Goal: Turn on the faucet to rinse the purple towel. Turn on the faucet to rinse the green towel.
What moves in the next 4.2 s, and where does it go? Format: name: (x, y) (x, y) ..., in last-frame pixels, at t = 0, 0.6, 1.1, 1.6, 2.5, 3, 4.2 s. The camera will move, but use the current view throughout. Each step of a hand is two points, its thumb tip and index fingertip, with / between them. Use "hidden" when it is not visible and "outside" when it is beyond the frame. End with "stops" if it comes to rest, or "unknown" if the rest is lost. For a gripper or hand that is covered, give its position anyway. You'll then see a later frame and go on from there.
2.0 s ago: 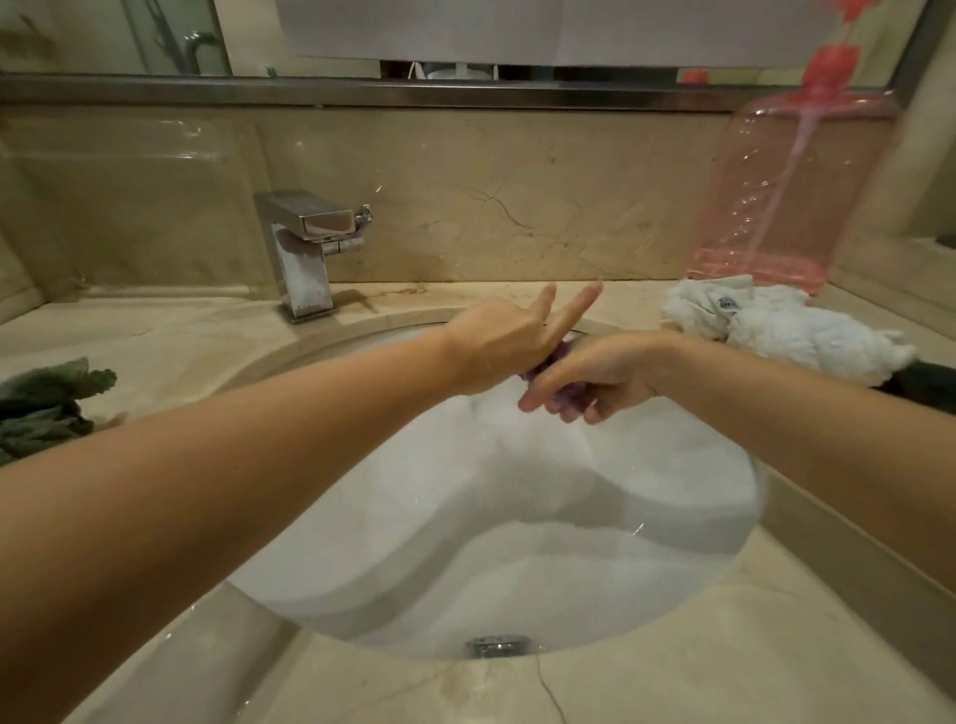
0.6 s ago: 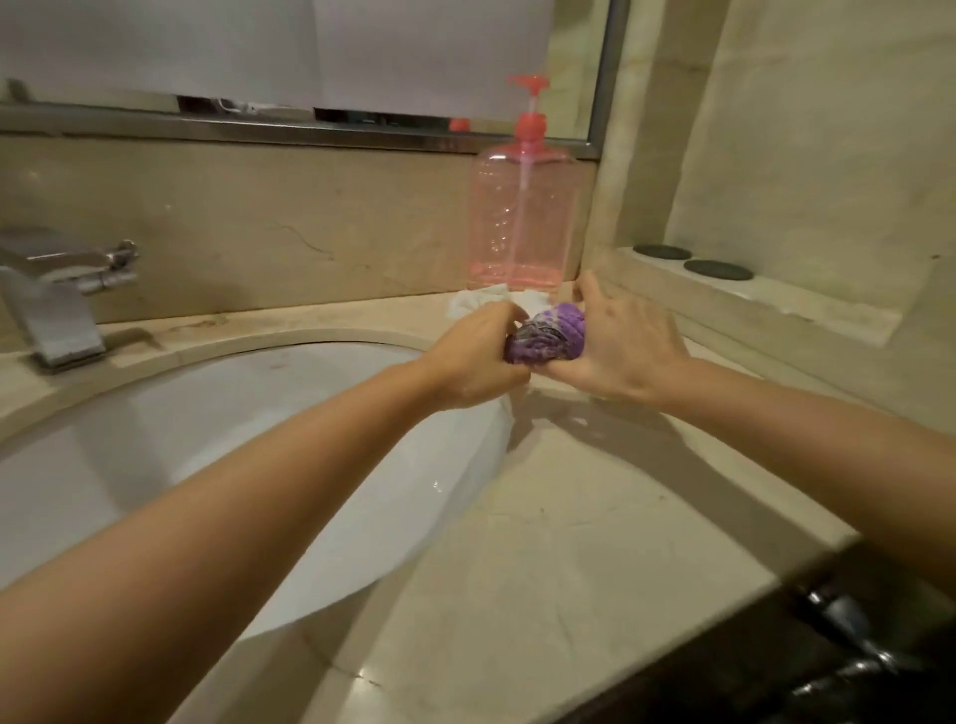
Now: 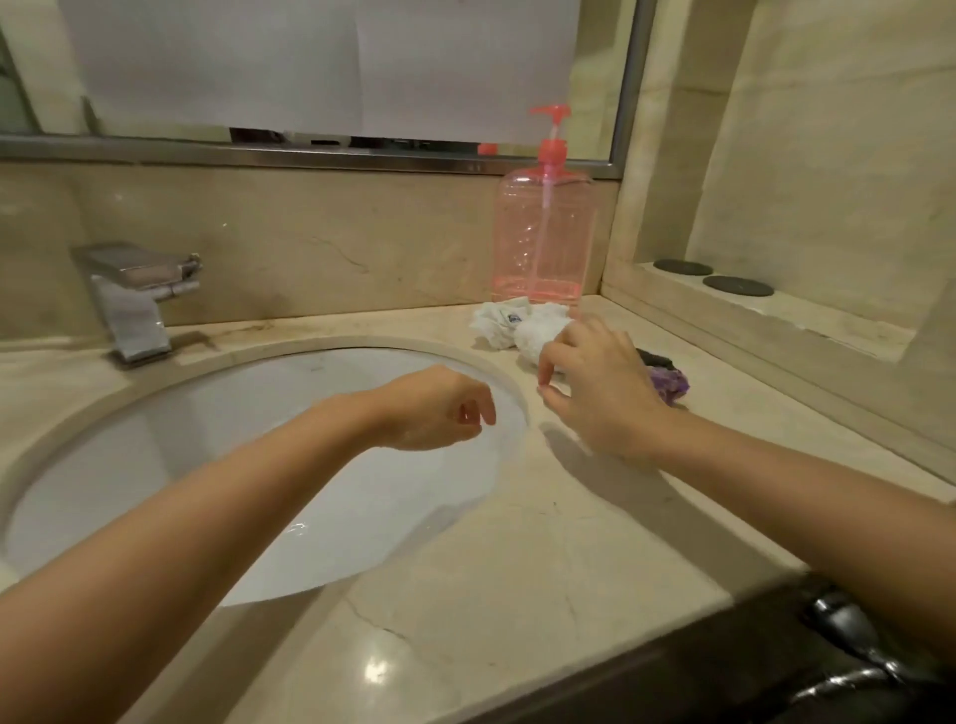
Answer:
green towel: hidden hidden outside (140, 386) (177, 375) (171, 379) (186, 404)
left hand: (473, 420)/(491, 422) outside (19, 363)/(25, 386) (140, 363)/(162, 363) (134, 327)/(216, 344) (149, 363)/(179, 371) (162, 364)/(190, 380)
right hand: (536, 376)/(537, 371) (98, 509)/(92, 516) (127, 457)/(120, 445) (216, 313)/(173, 253) (187, 336)/(174, 335) (202, 347)/(174, 363) (197, 343)/(189, 369)

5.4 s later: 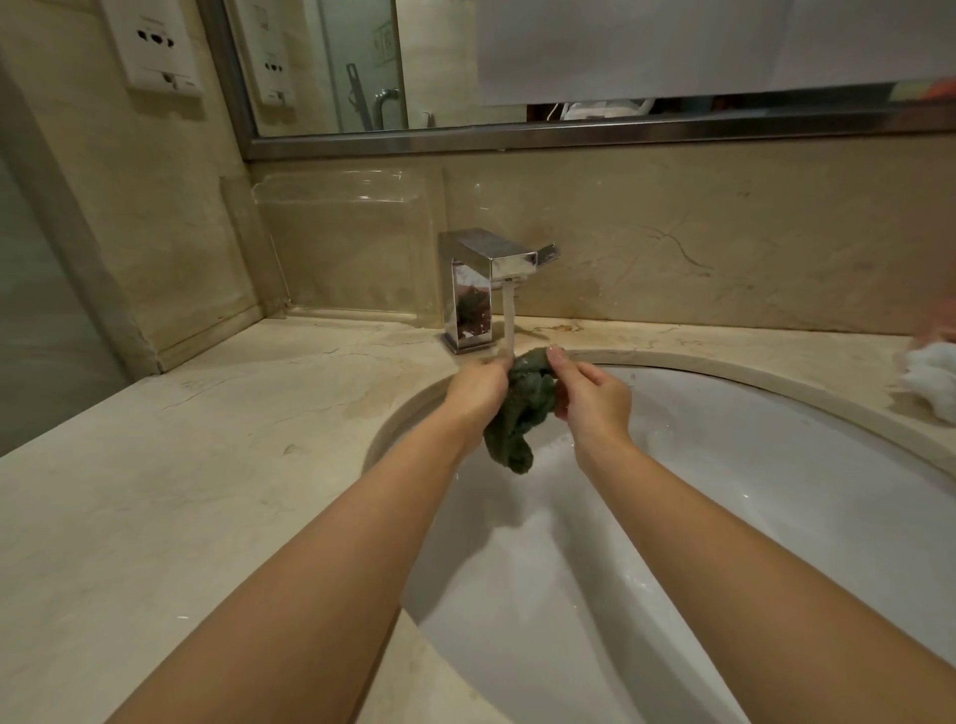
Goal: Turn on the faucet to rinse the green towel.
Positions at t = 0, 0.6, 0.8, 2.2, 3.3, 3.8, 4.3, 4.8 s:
green towel: (521, 408) (517, 410) (509, 429) (520, 440) (524, 441) (497, 414) (512, 448) (567, 413)
left hand: (512, 349)/(517, 374) (501, 329)/(506, 341) (474, 322)/(489, 330) (508, 343)/(511, 369) (543, 364)/(527, 382) (480, 321)/(486, 336) (509, 310)/(504, 340) (553, 372)/(550, 408)
right hand: (546, 347)/(544, 364) (519, 363)/(519, 376) (513, 366)/(507, 378) (548, 362)/(527, 393) (542, 353)/(558, 359) (520, 358)/(501, 384) (476, 407)/(482, 410) (574, 348)/(556, 358)

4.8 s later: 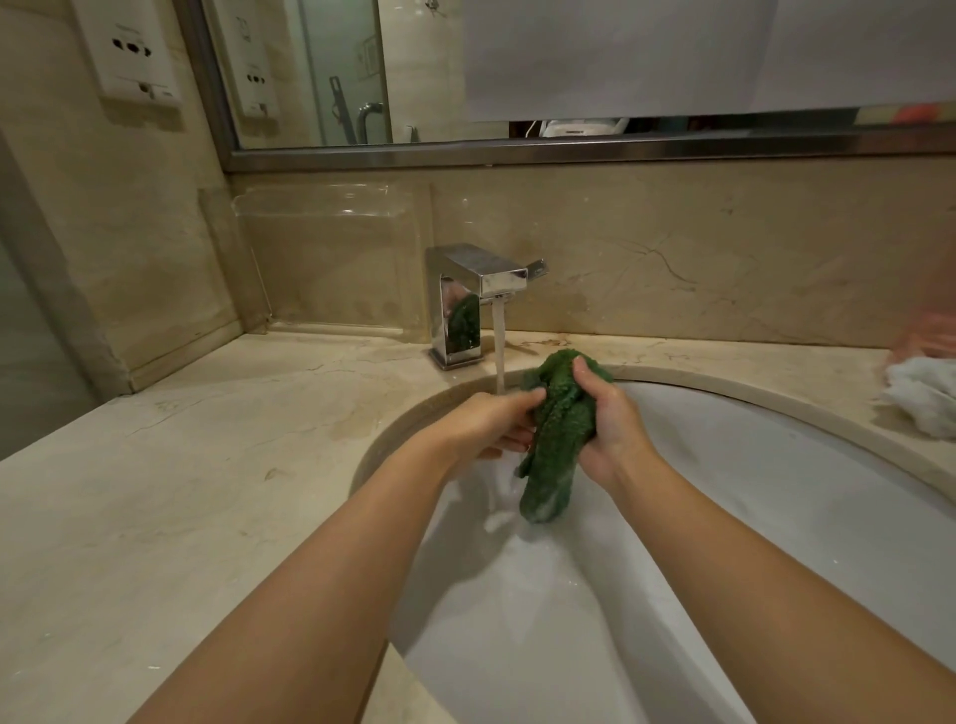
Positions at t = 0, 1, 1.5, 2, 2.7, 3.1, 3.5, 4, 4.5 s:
green towel: (559, 430) (541, 429) (539, 417) (529, 429) (515, 409) (525, 401) (512, 412) (499, 407) (479, 396)
left hand: (544, 389)/(540, 424) (486, 333)/(523, 364) (502, 329)/(523, 349) (528, 382)/(490, 340) (473, 336)/(456, 323) (491, 392)/(459, 325) (509, 357)/(446, 334) (454, 344)/(442, 307) (424, 331)/(412, 302)
right hand: (564, 364)/(546, 373) (568, 358)/(541, 375) (578, 345)/(549, 366) (560, 348)/(534, 363) (562, 358)/(555, 372) (572, 360)/(557, 367) (552, 365)/(547, 379) (521, 390)/(528, 383) (505, 379)/(504, 399)

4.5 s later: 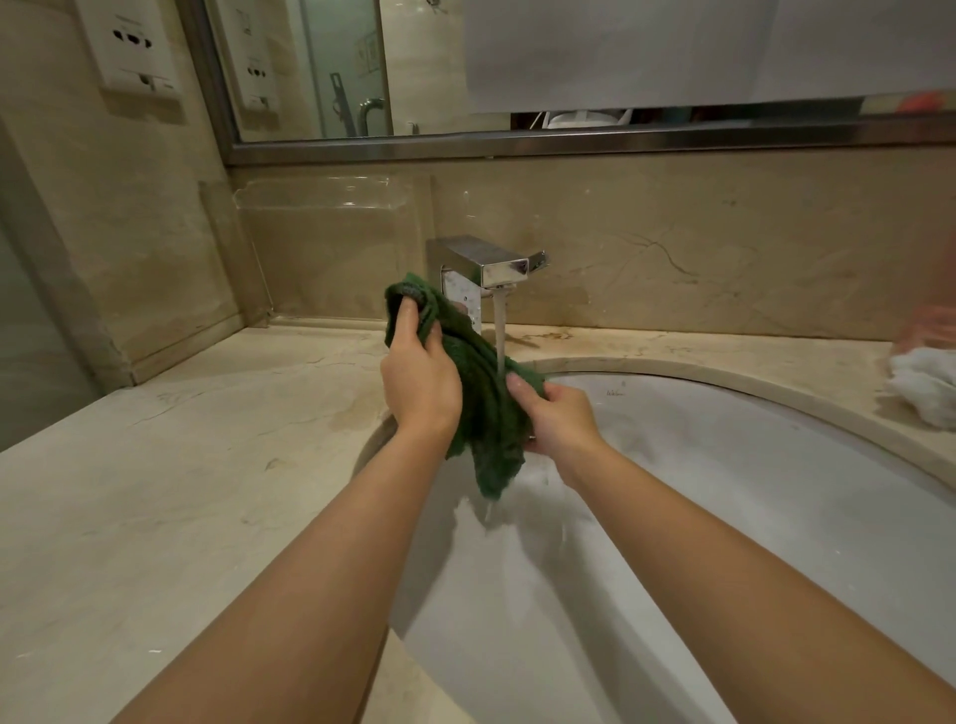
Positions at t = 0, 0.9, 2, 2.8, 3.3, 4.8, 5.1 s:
green towel: (480, 388) (501, 387) (532, 422) (527, 404) (504, 402) (517, 404) (522, 411)
left hand: (425, 323)/(412, 294) (477, 367)/(448, 294) (510, 342)/(491, 383) (517, 355)/(537, 403) (497, 349)/(503, 365) (511, 335)/(503, 353) (522, 334)/(517, 348)
right hand: (506, 371)/(505, 391) (550, 370)/(569, 343) (559, 332)/(542, 346) (579, 319)/(549, 325) (544, 398)/(528, 412) (536, 353)/(529, 367) (521, 351)/(500, 387)

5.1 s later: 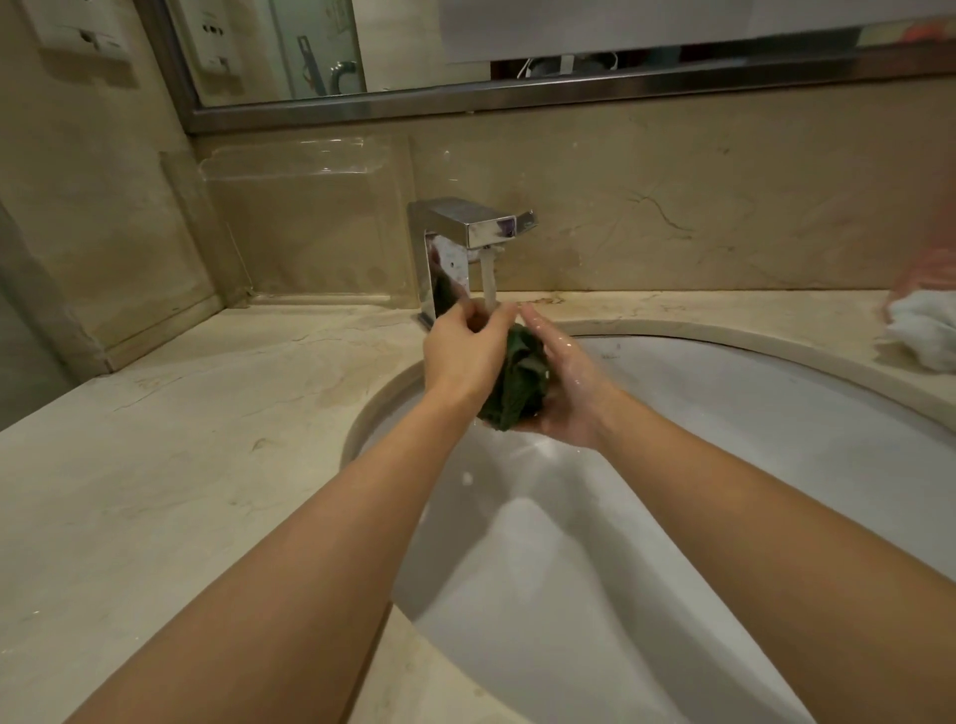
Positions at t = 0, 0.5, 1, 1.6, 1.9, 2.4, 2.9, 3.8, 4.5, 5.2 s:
green towel: (517, 378) (509, 383) (507, 377) (499, 352) (505, 344) (512, 354) (503, 362) (501, 360) (660, 407) (619, 470)
left hand: (513, 298)/(509, 313) (445, 295)/(479, 306) (497, 311)/(483, 325) (488, 299)/(486, 314) (495, 288)/(494, 303) (491, 295)/(511, 329) (499, 287)/(518, 324) (493, 307)/(496, 318) (622, 473)/(698, 350) (609, 502)/(581, 485)
right hand: (513, 316)/(493, 355) (477, 319)/(496, 344) (523, 314)/(508, 339) (530, 348)/(515, 328) (534, 318)/(499, 330) (536, 293)/(515, 329) (559, 299)/(508, 312) (530, 278)/(524, 224) (625, 462)/(614, 443) (636, 448)/(623, 455)

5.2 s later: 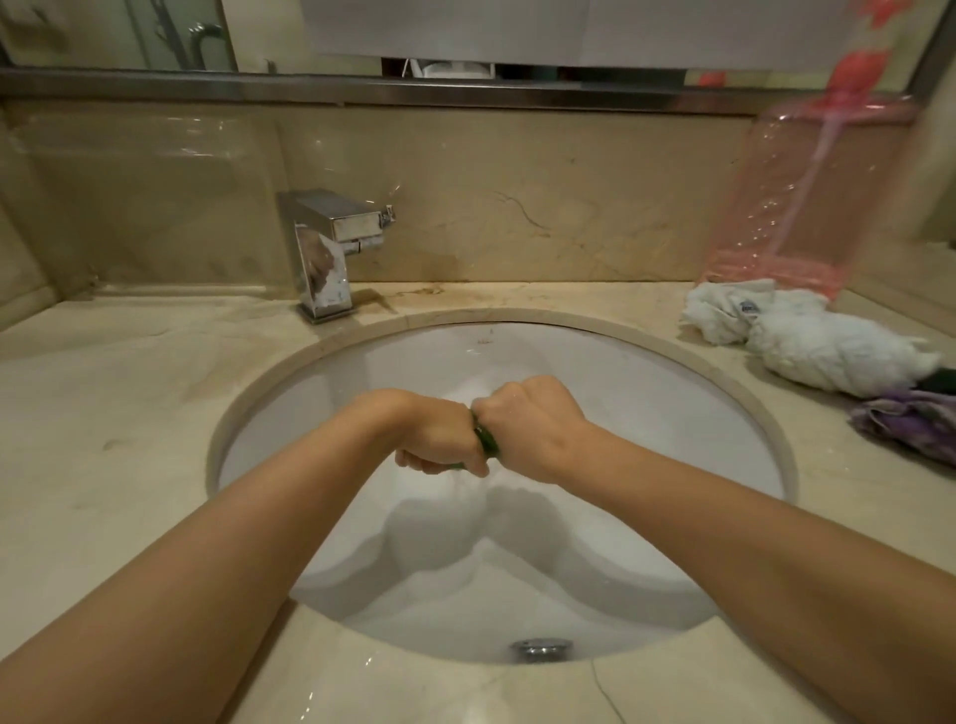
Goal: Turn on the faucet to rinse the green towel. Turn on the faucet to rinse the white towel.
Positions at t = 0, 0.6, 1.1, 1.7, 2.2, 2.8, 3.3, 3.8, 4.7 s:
green towel: (484, 439) (565, 423) (865, 407) (837, 393) (862, 391) (870, 406) hidden hidden hidden
white towel: (839, 352) (839, 352) (839, 352) (825, 331) (795, 321) (401, 363) (349, 331) (366, 341) (338, 328)
left hand: (478, 468)/(451, 455) (564, 462)/(548, 434) (766, 412)/(772, 340) (822, 358)/(785, 321) (798, 359)/(753, 305) (403, 317)/(407, 332) (317, 303)/(377, 318) (317, 302)/(376, 336) (290, 270)/(287, 282)
right hand: (499, 419)/(489, 426) (566, 461)/(585, 402) (907, 427)/(902, 388) (811, 466)/(854, 442) (879, 373)/(863, 368) (447, 348)/(425, 293) (406, 269)/(379, 216) (353, 321)/(375, 295) (327, 319)/(380, 295)

